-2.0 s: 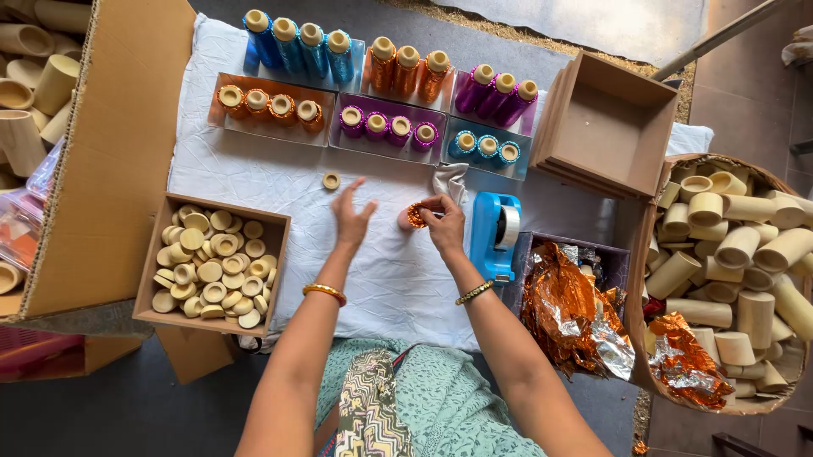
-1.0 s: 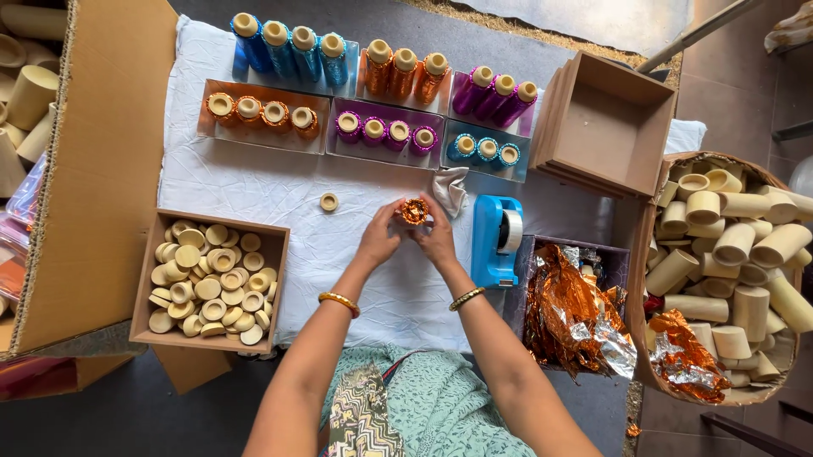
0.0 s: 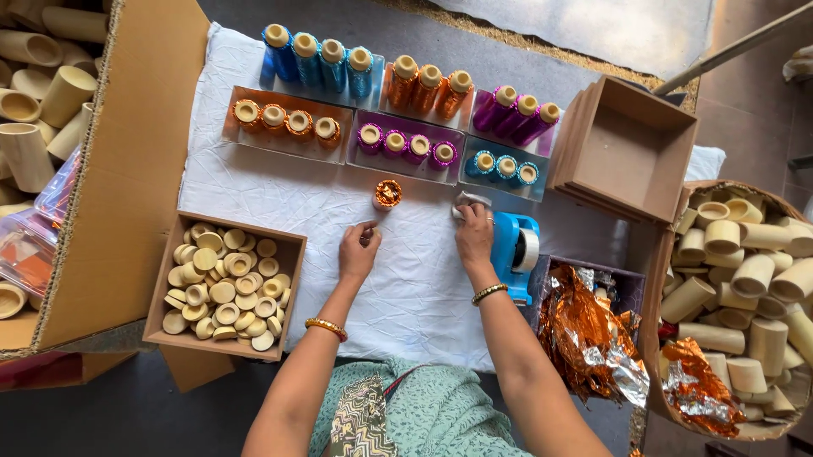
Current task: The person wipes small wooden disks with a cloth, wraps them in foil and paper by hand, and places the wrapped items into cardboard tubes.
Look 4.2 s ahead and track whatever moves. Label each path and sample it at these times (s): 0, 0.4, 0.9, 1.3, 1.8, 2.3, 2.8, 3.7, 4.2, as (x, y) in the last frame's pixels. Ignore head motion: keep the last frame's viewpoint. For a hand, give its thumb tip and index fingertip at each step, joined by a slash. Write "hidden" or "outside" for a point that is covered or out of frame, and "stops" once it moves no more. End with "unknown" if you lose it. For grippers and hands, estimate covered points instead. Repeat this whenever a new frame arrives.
small wooden disk: (367, 234) hidden hidden hidden hidden hidden hidden (435, 267) hidden
small white cloth: (469, 203) (433, 247) (456, 253) (441, 267) (438, 259) (439, 266) (439, 268) (443, 280) (449, 269)
left hand: (378, 232)/(375, 224) (423, 246)/(420, 253) (422, 245)/(420, 250) (418, 257)/(429, 243) (412, 253)/(424, 239) (410, 253)/(427, 243) (426, 252)/(439, 256) (435, 277)/(436, 259) (432, 260)/(437, 268)
right hand: (460, 220)/(458, 209) (431, 242)/(430, 235) (441, 271)/(440, 256) (430, 269)/(430, 261) (424, 270)/(426, 261) (428, 278)/(429, 269) (435, 277)/(434, 267) (440, 270)/(439, 263) (446, 276)/(444, 270)

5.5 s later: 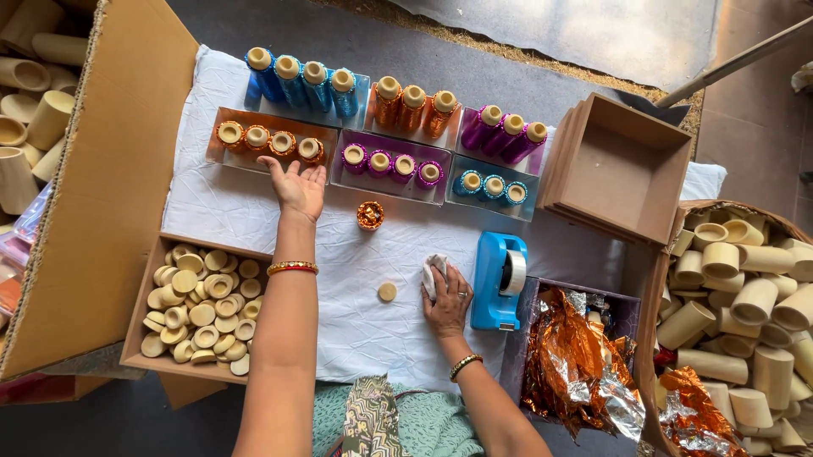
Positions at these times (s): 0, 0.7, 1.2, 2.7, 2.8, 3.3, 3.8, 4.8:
short purple foil-wrapped tube: (354, 157) (354, 157) (354, 157) (354, 157) (354, 157) (360, 158) (286, 161) (296, 161)
left hand: (258, 159)/(299, 162) (250, 166)/(290, 168) (241, 166)/(274, 158) (227, 161)/(244, 155) (278, 162)/(260, 155) (362, 171)/(366, 142) (299, 175)/(277, 133) (353, 170)/(341, 129)

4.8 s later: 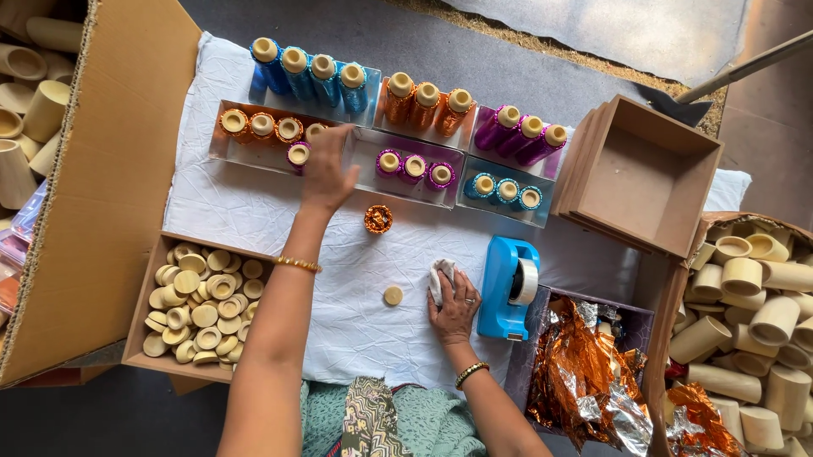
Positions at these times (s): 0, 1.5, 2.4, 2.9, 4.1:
short purple foil-wrapped tube: (389, 163) (272, 149) stops
short purple foil-wrapped tube: (414, 168) (414, 168) (418, 170) (275, 154) (244, 146)
left hand: (359, 168)/(349, 126) (288, 160)/(263, 130) (408, 187)/(432, 151) (289, 165)/(275, 136) (259, 162)/(243, 129)

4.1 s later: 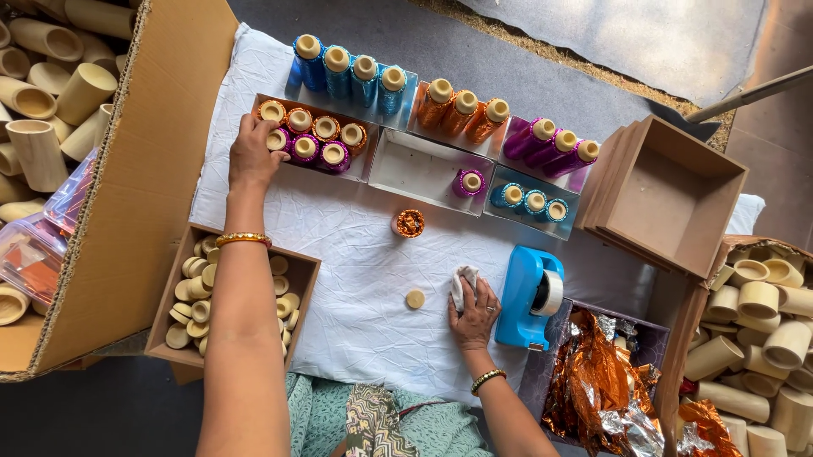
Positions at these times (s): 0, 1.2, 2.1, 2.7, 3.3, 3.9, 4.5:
left hand: (289, 157)/(276, 124) (289, 157)/(284, 126) (326, 157)/(315, 126) (371, 174)/(361, 131) (364, 168)/(354, 127) (351, 97)/(287, 83) (354, 103)/(289, 90)

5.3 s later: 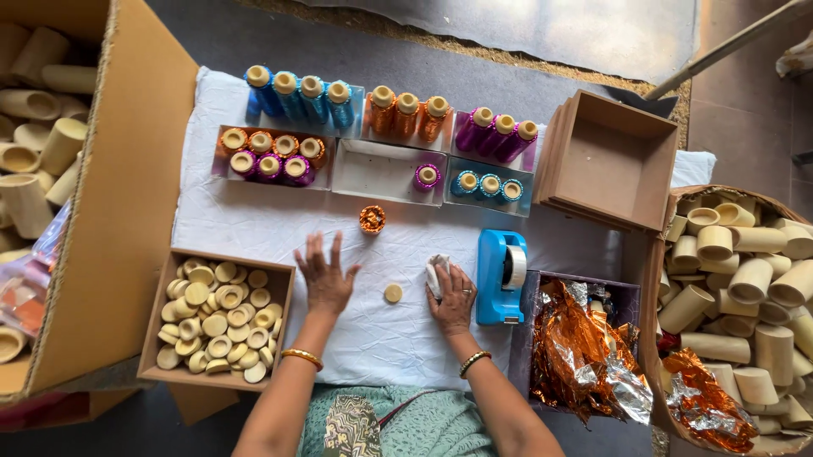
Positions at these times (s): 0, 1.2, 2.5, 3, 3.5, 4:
short purple foil-wrapped tube: (427, 176) (419, 171) (347, 149) stops
short blue foil-wrapped tube: (465, 182) (465, 182) (465, 182) (459, 180) (403, 163) (378, 156)
right hand: (427, 287)/(438, 265) (426, 186)/(413, 158) (352, 164)/(340, 135) (460, 194)/(462, 164) (404, 176)/(403, 148) (379, 174)/(378, 138)

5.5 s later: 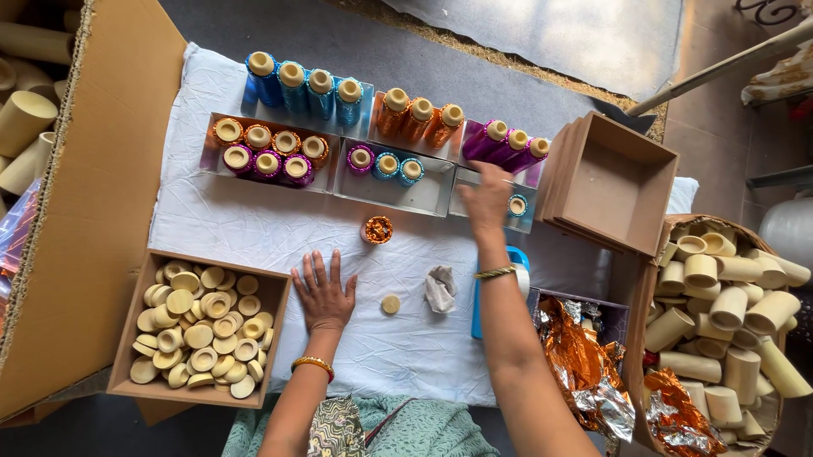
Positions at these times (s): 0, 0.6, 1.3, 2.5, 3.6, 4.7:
short blue foil-wrapped tube: (516, 206) (462, 186) (434, 176) hidden hidden (437, 174)
right hand: (461, 189)/(472, 162) (458, 196)/(467, 166) (428, 195)/(436, 159) (405, 185)/(413, 155) (415, 185)/(418, 169) (414, 309)/(419, 271)

